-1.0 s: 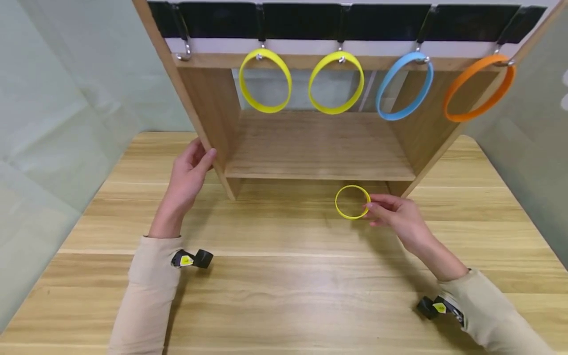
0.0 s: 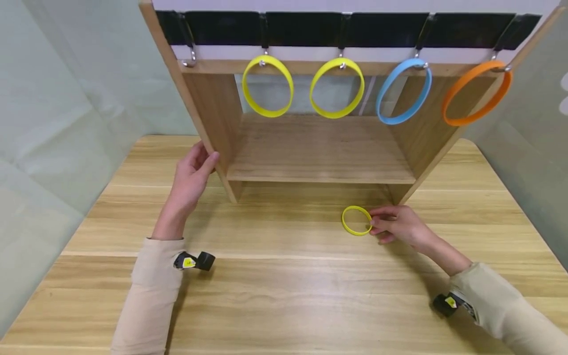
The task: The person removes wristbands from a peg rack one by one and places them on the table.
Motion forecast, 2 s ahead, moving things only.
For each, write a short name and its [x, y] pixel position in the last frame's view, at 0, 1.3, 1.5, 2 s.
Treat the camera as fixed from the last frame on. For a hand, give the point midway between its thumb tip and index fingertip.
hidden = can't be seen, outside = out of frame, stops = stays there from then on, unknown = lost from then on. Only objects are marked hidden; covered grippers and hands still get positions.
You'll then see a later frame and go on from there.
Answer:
right hand: [362, 219] [343, 168] [331, 155] [295, 121]

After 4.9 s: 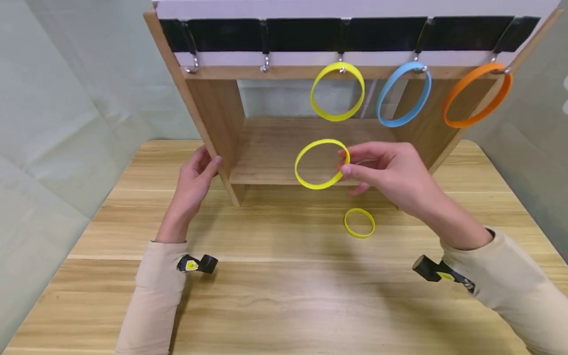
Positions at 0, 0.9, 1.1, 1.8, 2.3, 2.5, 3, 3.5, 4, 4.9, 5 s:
yellow wristband: [322, 164] [380, 201] [385, 208] [398, 222] [394, 223] stops
right hand: [331, 166] [386, 200] [392, 205] [402, 221] [398, 222] [401, 223] [408, 201] [396, 179] [371, 147] [332, 116] [331, 115]

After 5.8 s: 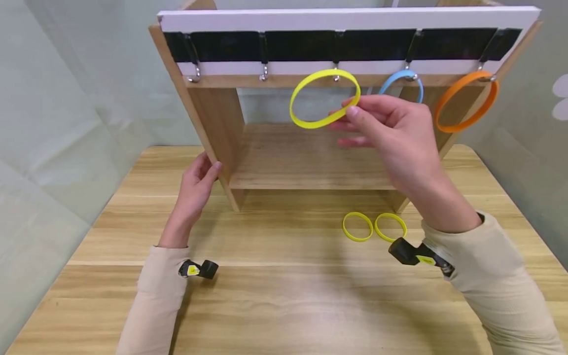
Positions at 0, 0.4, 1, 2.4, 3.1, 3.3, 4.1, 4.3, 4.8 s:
yellow wristband: [325, 99] [331, 124] [348, 174] [412, 224] [424, 227] stops
right hand: [332, 108] [340, 117] [358, 167] [416, 215] [427, 222] [427, 224] [425, 200] [419, 188] [396, 142]

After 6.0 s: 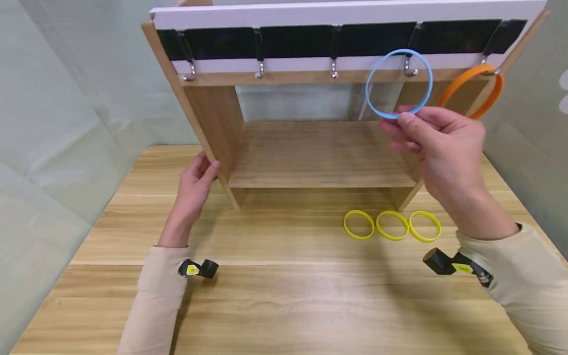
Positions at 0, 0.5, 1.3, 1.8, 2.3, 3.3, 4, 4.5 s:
blue wristband: [399, 84] [404, 89] [366, 206] [360, 252] stops
right hand: [390, 112] [393, 119] [369, 212] [366, 247] [364, 250] [384, 204] [433, 134] [452, 123]

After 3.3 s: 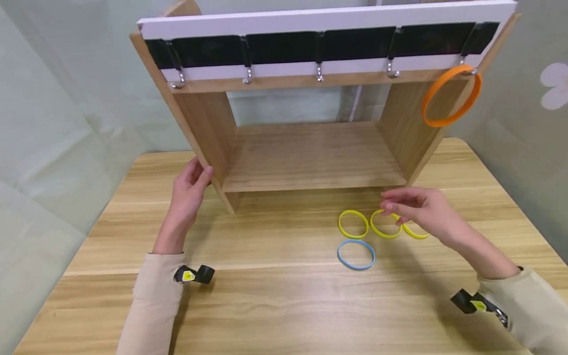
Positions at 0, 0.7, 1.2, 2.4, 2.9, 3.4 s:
orange wristband: [453, 96] [453, 96] [455, 95] [415, 158] [412, 211] [399, 244]
right hand: [376, 203] [420, 133] [437, 121] [420, 167] [419, 215] [406, 242]

